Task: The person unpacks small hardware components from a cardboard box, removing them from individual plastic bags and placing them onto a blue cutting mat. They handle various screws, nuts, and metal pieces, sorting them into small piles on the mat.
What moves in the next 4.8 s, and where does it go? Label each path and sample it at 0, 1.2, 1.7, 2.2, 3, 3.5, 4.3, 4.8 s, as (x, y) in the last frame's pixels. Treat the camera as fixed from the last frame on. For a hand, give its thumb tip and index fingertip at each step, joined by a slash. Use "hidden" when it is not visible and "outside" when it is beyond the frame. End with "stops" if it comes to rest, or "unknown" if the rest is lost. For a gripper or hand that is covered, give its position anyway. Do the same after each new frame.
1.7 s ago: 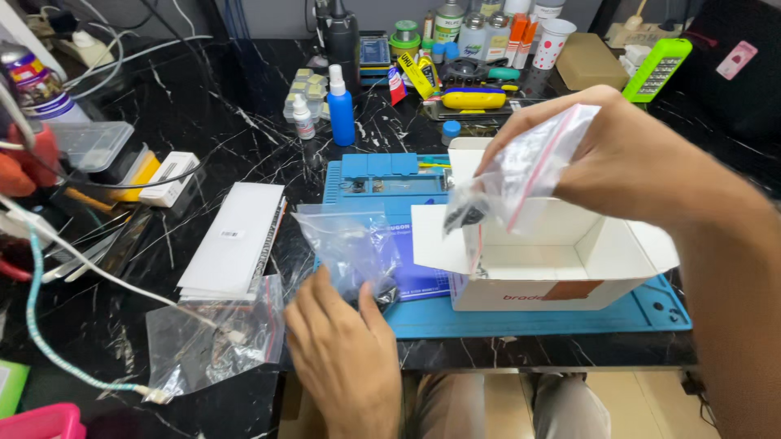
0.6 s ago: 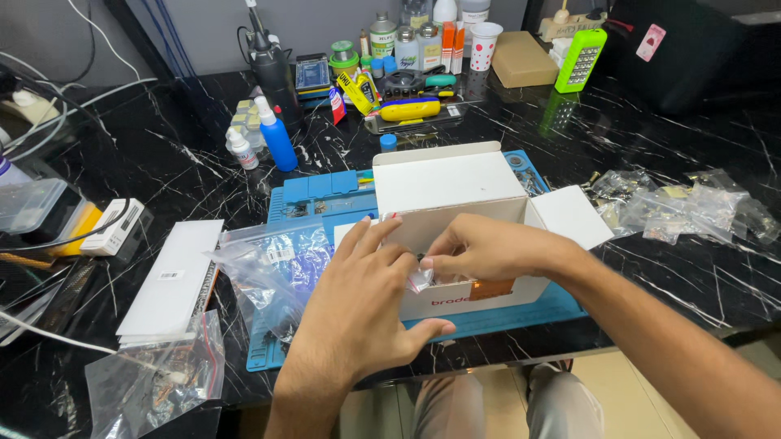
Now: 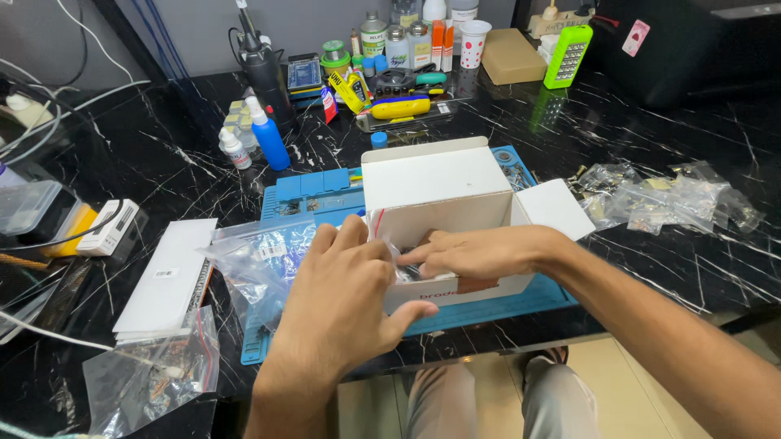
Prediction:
clear zip bag with red seal: (393, 254) (398, 265) (402, 273) (406, 277) (374, 267) stops
clear bag of black parts: (269, 278) (269, 278) (269, 278) (269, 278) (269, 278) (240, 280) (479, 226) (455, 247)
left hand: (439, 314)/(387, 286) (378, 341)/(387, 274) (395, 327)/(377, 271) (402, 321)/(380, 268) (232, 282)/(251, 189) (217, 220)/(219, 230) (441, 239)/(451, 244) (430, 233)/(444, 209)
right hand: (423, 268)/(390, 263) (438, 280)/(402, 278) (433, 278)/(397, 265) (431, 276)/(394, 254) (399, 244)/(376, 230) (338, 307)/(317, 244) (483, 201)/(457, 194) (455, 211)/(451, 203)

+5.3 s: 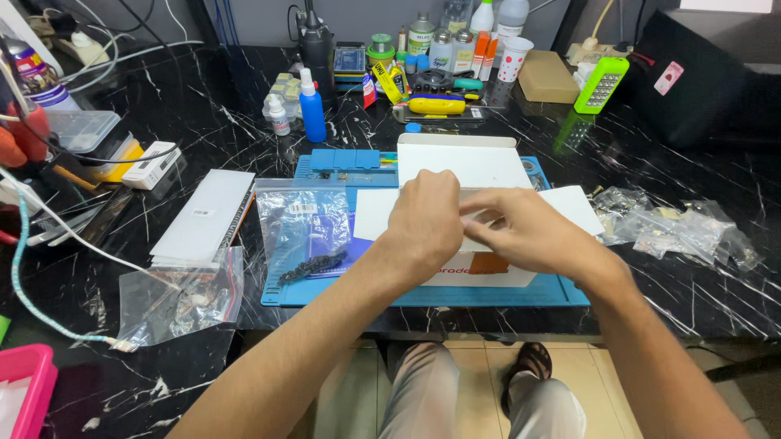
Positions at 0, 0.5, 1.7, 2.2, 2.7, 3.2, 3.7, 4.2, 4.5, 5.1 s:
clear bag of black parts: (473, 227) (429, 231) hidden hidden hidden hidden hidden hidden hidden hidden
large barcoded zip bag of black parts: (304, 234) (304, 234) (292, 234) (242, 164) (390, 193) (460, 225) (491, 221) (464, 242) (475, 240) (463, 236)
left hand: (447, 209)/(447, 208) (401, 218)/(384, 191) (297, 218)/(294, 212) (278, 104)/(298, 126) (389, 190)/(413, 176) (461, 266)/(507, 237) (443, 302)/(449, 239) (442, 278)/(441, 259) (441, 279)/(441, 261) (454, 281)/(443, 266)
right hand: (440, 226)/(432, 212) (448, 218)/(451, 234) (385, 211)/(393, 175) (345, 212)/(347, 218) (416, 185)/(408, 194) (494, 183)/(474, 180) (489, 190)/(480, 186) (463, 239)/(471, 242) (476, 218)/(488, 231) (462, 224)/(456, 236)

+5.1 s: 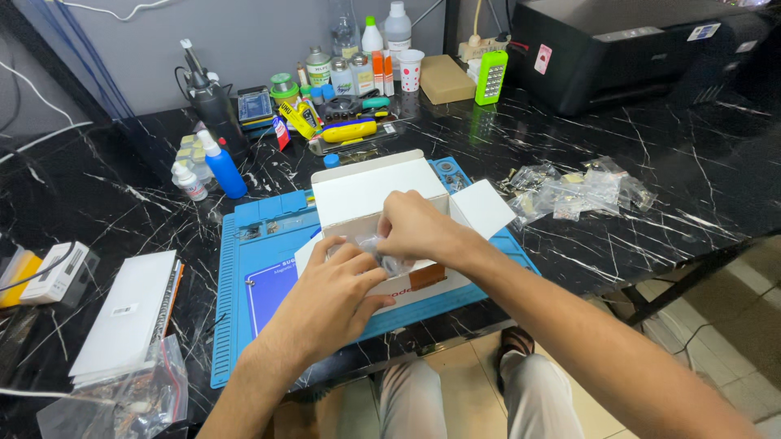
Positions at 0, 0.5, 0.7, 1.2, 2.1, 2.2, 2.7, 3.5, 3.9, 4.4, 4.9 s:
large barcoded zip bag of black parts: (390, 256) (381, 258) (374, 256) (370, 262) (383, 262) (383, 262) (383, 262) (383, 262) (383, 262) hidden hidden
small clear bag of metal hardware: hidden hidden hidden hidden hidden (623, 185) (627, 196) (588, 228) (526, 253) (409, 226) (400, 248)
left hand: (394, 301)/(381, 289) (385, 303)/(382, 285) (389, 302)/(381, 285) (386, 301)/(380, 283) (543, 289)/(514, 245) (594, 297)/(562, 261) (611, 311)/(589, 278) (604, 239)/(578, 216) (532, 259)/(523, 250) (427, 337)/(381, 294) (424, 337)/(380, 302)
right hand: (391, 242)/(389, 255) (406, 257)/(394, 257) (394, 259)/(378, 266) (398, 269)/(388, 284) (577, 191)/(568, 167) (608, 186)/(604, 163) (624, 196)/(624, 178) (626, 205)/(577, 189) (542, 261)/(536, 249) (420, 218)/(423, 219) (408, 236)/(407, 239)

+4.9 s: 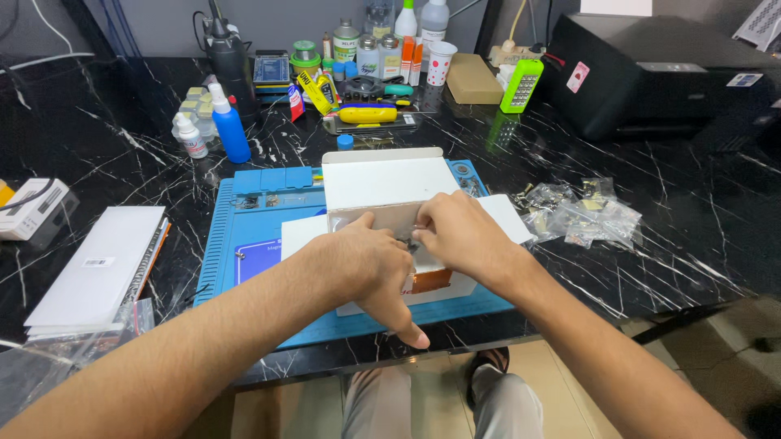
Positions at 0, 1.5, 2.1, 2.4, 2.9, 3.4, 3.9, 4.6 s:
small clear bag of metal hardware: (414, 245) (423, 259) (416, 259) (414, 255) hidden hidden hidden (416, 261)
small clear bag of dark screws: (549, 196) (544, 195) (534, 164) (455, 238) (441, 256) (438, 261) (448, 254) (446, 255)
left hand: (429, 345)/(383, 299) (474, 317)/(396, 297) (452, 319)/(422, 271) (412, 244)/(410, 216) (440, 269)/(428, 253) (427, 261)/(433, 255) (449, 255)/(443, 247) (431, 236)/(429, 231)
right hand: (422, 233)/(420, 237) (547, 218)/(546, 197) (543, 188)/(544, 144) (466, 253)/(442, 224) (457, 247)/(454, 231) (547, 202)/(564, 184) (551, 201)/(555, 177) (562, 190)/(574, 165)

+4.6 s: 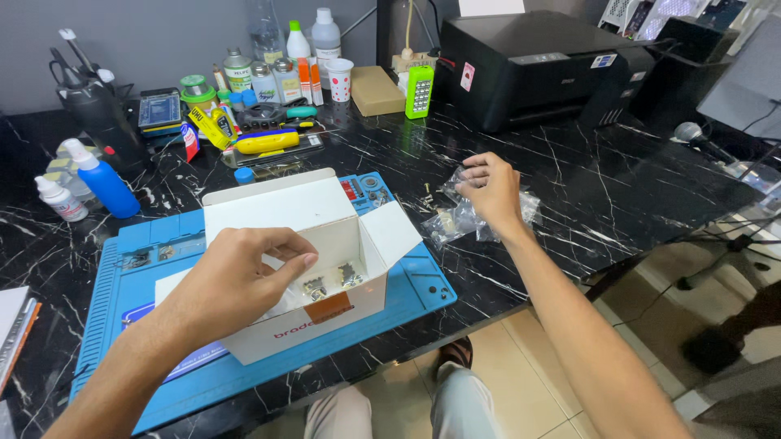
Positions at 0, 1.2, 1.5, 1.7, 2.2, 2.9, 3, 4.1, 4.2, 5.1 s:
small clear bag of small fasteners: (461, 183) (322, 281) (333, 281) (330, 285) hidden hidden hidden hidden hidden hidden
small clear bag of brass and black parts: hidden hidden hidden (500, 179) (500, 179) (501, 174) (505, 161) (302, 274) (299, 273) (328, 276)
tiny clear bag of black screws: hidden hidden hidden hidden hidden hidden hidden (326, 263) (325, 260) (375, 248)
left hand: (311, 265)/(315, 258) (325, 294)/(338, 278) (329, 295)/(343, 286) (319, 297)/(326, 300) (337, 247)/(337, 259) (365, 232)/(359, 244) (368, 230)/(364, 241) (279, 265)/(278, 245) (269, 265)/(270, 250) (297, 264)/(307, 269)
right hand: (459, 188)/(465, 163) (378, 224)/(377, 193) (464, 190)/(472, 168) (494, 187)/(505, 172) (490, 189)/(516, 183) (507, 173)/(506, 173) (511, 162)/(508, 162) (322, 267)/(314, 253) (318, 268)/(309, 247) (370, 252)/(373, 221)

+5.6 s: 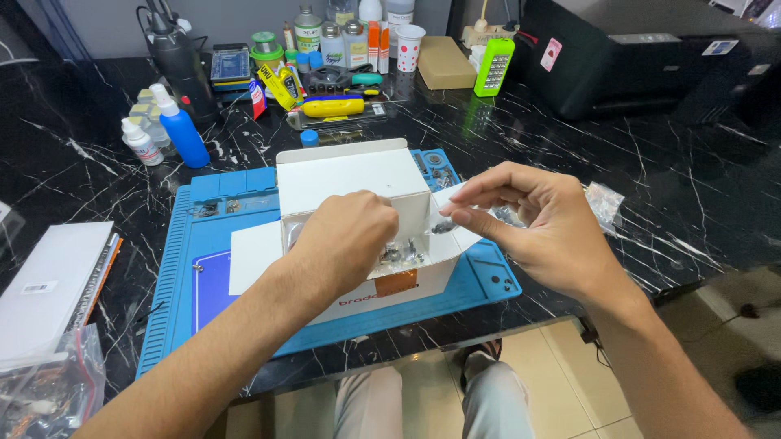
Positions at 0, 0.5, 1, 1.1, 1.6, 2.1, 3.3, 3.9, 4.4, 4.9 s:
tiny clear bag of black screws: (444, 222) (412, 244) (408, 253) (408, 253) (408, 253) (408, 253) (408, 253) hidden hidden hidden
small clear bag of brass standoffs: (524, 212) (524, 212) (524, 212) (524, 212) (524, 212) (519, 206) (543, 247) (539, 238) stops
small clear bag of dark metal pieces: hidden hidden hidden hidden (558, 203) (565, 209) (543, 202) (549, 186) (426, 213) (406, 265)
left hand: (365, 233)/(372, 239) (371, 245)/(370, 252) (377, 244)/(384, 247) (389, 233)/(395, 230) (599, 290)/(587, 268) (561, 246)/(561, 196) (540, 270)/(551, 248) (423, 320)/(415, 257) (356, 360)/(352, 304) (354, 308)/(351, 309)
right hand: (450, 219)/(454, 204) (411, 230)/(388, 237) (416, 232)/(397, 230) (443, 215)/(426, 209) (578, 211)/(563, 185) (563, 211)/(558, 207) (549, 196)/(548, 196) (566, 181)/(558, 178) (426, 195)/(418, 201) (414, 249)/(413, 253)

